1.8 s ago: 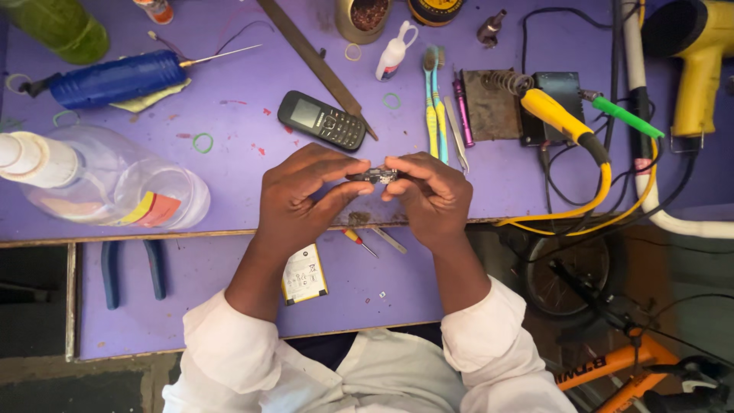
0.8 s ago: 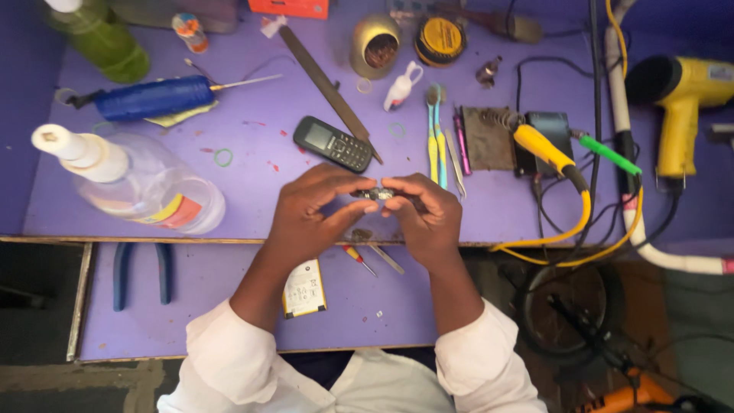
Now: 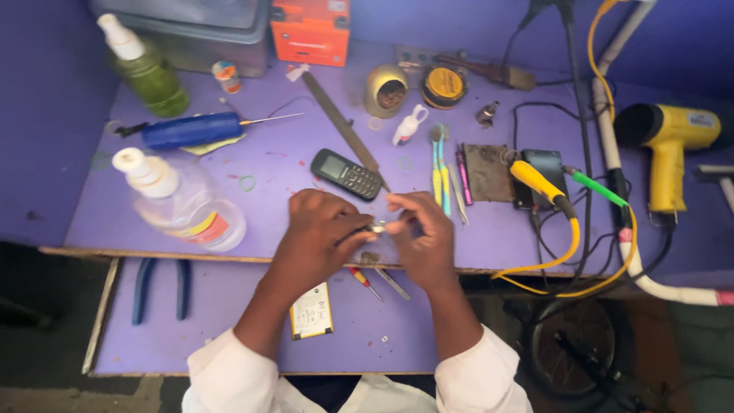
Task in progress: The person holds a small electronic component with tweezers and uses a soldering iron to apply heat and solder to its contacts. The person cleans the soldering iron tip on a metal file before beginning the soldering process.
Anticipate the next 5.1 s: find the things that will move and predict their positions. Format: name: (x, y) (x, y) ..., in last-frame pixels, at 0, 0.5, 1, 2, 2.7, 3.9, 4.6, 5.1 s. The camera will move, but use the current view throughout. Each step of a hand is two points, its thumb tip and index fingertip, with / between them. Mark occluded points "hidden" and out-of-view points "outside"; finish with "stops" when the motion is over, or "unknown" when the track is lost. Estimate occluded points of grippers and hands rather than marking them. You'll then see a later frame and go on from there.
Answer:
small circuit board: (372, 227) (385, 247) (389, 246) (393, 245) (393, 246) (390, 248) stops
yellow soldering iron: (533, 180) (533, 180) (533, 180) (533, 180) (533, 180) (533, 180) (533, 180) (547, 194)
left hand: (371, 242)/(370, 222) (384, 262)/(383, 245) (388, 262)/(388, 239) (388, 260)/(388, 241) (389, 261)/(388, 241) (383, 258)/(386, 249) stops
right hand: (386, 225)/(392, 200) (443, 241)/(447, 236) (414, 244)/(415, 235) (413, 245)/(416, 236) (402, 251)/(409, 241) (438, 239)/(446, 231) (416, 209)/(423, 198) (520, 179)/(551, 166)

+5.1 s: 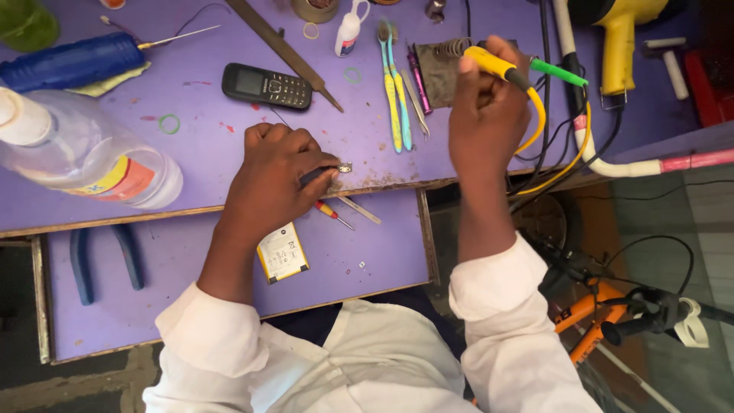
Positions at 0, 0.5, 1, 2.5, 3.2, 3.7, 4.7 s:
yellow soldering iron: (491, 63) (616, 136) (557, 248) (504, 262) (516, 285) (505, 271) (447, 331)
flat metal file: (281, 46) (281, 46) (281, 46) (281, 46) (282, 41) (306, 139) (339, 240)
left hand: (332, 178)/(336, 166) (307, 154)/(302, 145) (335, 76)/(292, 46) (309, 10)/outside outside (302, 156)/(299, 130) (333, 272)/(303, 233)
right hand: (464, 61)/(495, 40) (627, 159)/(626, 127) (577, 276)/(573, 246) (528, 280)/(516, 257) (539, 304)/(521, 274) (526, 293)/(516, 262) (439, 320)/(454, 312)

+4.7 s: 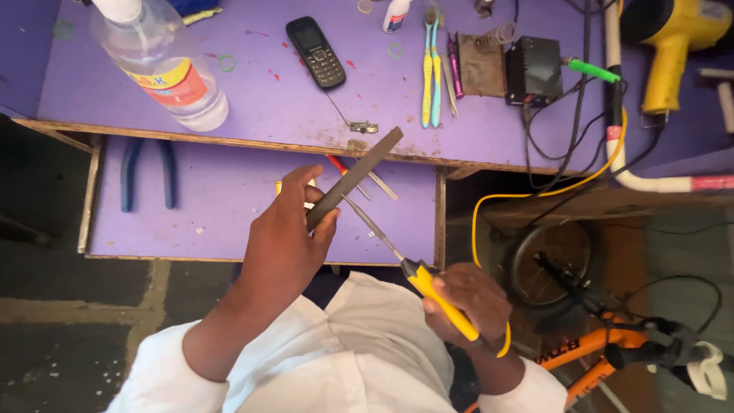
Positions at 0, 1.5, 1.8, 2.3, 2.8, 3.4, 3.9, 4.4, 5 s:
yellow soldering iron: (436, 296) (465, 237) (470, 236) (467, 236) (456, 247) (492, 235) (473, 243) (442, 276) (481, 243)
flat metal file: (346, 186) (337, 181) (352, 192) (350, 182) (349, 185) (350, 188) (340, 188) (331, 189) (338, 194)
left hand: (336, 216)/(314, 172) (329, 213)/(321, 180) (342, 221)/(342, 188) (340, 223)/(339, 192) (338, 226)/(336, 192) (341, 228)/(340, 193) (333, 228)/(329, 194) (322, 230)/(322, 190) (332, 231)/(334, 194)
right hand: (430, 287)/(446, 283) (464, 238)/(467, 229) (471, 230)/(468, 226) (471, 234)/(464, 229) (459, 244)/(460, 234) (478, 236)/(484, 227) (467, 240)/(471, 230) (425, 271)/(437, 261) (465, 253)/(478, 238)

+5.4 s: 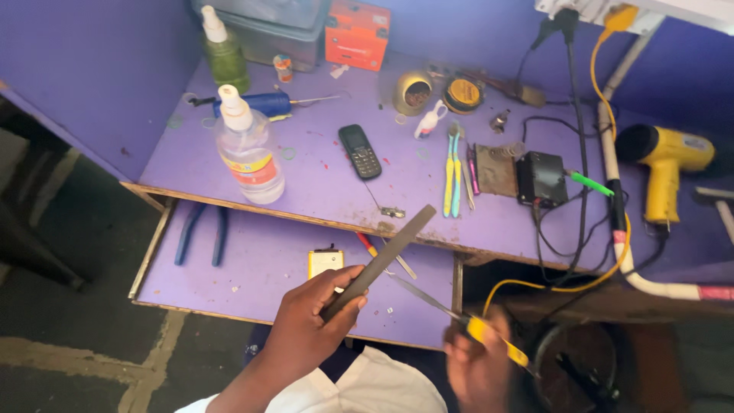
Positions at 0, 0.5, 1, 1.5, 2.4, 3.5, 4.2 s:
yellow soldering iron: (486, 335) (536, 320) (490, 344) (462, 362) (489, 362) (516, 352) (540, 355)
flat metal file: (372, 272) (371, 280) (372, 265) (370, 263) (349, 253) (374, 199) (344, 196)
left hand: (362, 303)/(364, 269) (362, 308)/(364, 279) (360, 295)/(357, 261) (359, 294)/(356, 260) (341, 280)/(339, 250) (344, 207)/(374, 187) (324, 204)/(351, 186)
right hand: (497, 328)/(491, 317) (546, 315)/(532, 309) (503, 353)/(500, 333) (444, 358)/(458, 343) (477, 369)/(494, 341) (527, 354)/(522, 334) (557, 360)/(544, 340)

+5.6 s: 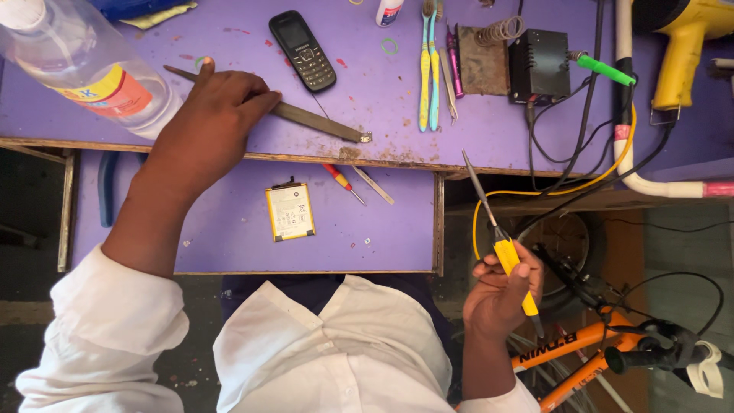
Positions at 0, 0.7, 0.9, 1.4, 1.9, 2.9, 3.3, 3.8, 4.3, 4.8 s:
yellow soldering iron: (513, 265) (526, 275) (538, 283) (550, 260) (570, 241) (553, 232) (554, 227) (551, 163) (529, 123) (522, 139)
flat metal file: (275, 108) (259, 97) stops
flat steel tweezers: (374, 185) (374, 185) (374, 185) (388, 203) (287, 167) (329, 121) (326, 113) (321, 98) (338, 87) (347, 91)
left hand: (247, 117)/(276, 96) (355, 226)/(366, 208) (359, 187)/(367, 169) (366, 196)/(370, 184) (314, 180)/(317, 167) (315, 137)/(323, 114) (319, 133)/(320, 102) (339, 122)/(341, 116) (344, 107)/(349, 106) (357, 114)/(353, 106)
right hand: (528, 269)/(516, 247) (547, 288)/(530, 257) (565, 301)/(541, 261) (563, 273)/(547, 243) (603, 250)/(562, 231) (579, 238)/(547, 219) (554, 228)/(547, 207) (540, 165)/(530, 150) (519, 128)/(505, 119) (509, 141)/(497, 128)

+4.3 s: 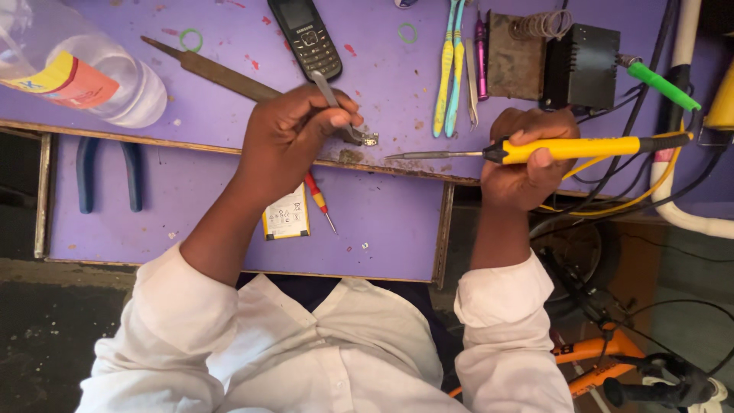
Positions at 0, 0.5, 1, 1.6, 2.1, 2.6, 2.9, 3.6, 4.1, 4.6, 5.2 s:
yellow soldering iron: (556, 149) (546, 168) (537, 169) (536, 171) (529, 189) (495, 246) (491, 246) (490, 242) (483, 242) (477, 244) (476, 244)
flat steel tweezers: (334, 103) (344, 107) (348, 105) (350, 107) (350, 106) (343, 109) (343, 109) (342, 109) (337, 105) (339, 109) (337, 100)
left hand: (344, 115)/(351, 112) (358, 123)/(355, 113) (360, 119)/(356, 110) (361, 123)/(361, 112) (361, 123)/(361, 112) (359, 125)/(361, 115) (361, 126)/(361, 115) (361, 126)/(362, 117) (359, 123)/(359, 112) (360, 125)/(360, 112) (362, 119)/(358, 105)
right hand: (545, 156)/(528, 139) (531, 171)/(518, 149) (517, 170)/(505, 148) (514, 170)/(503, 149) (502, 191)/(489, 166) (469, 240)/(472, 208) (460, 234)/(466, 208) (460, 226)/(468, 205) (453, 221)/(457, 203) (447, 221)/(455, 202) (444, 220)/(451, 200)

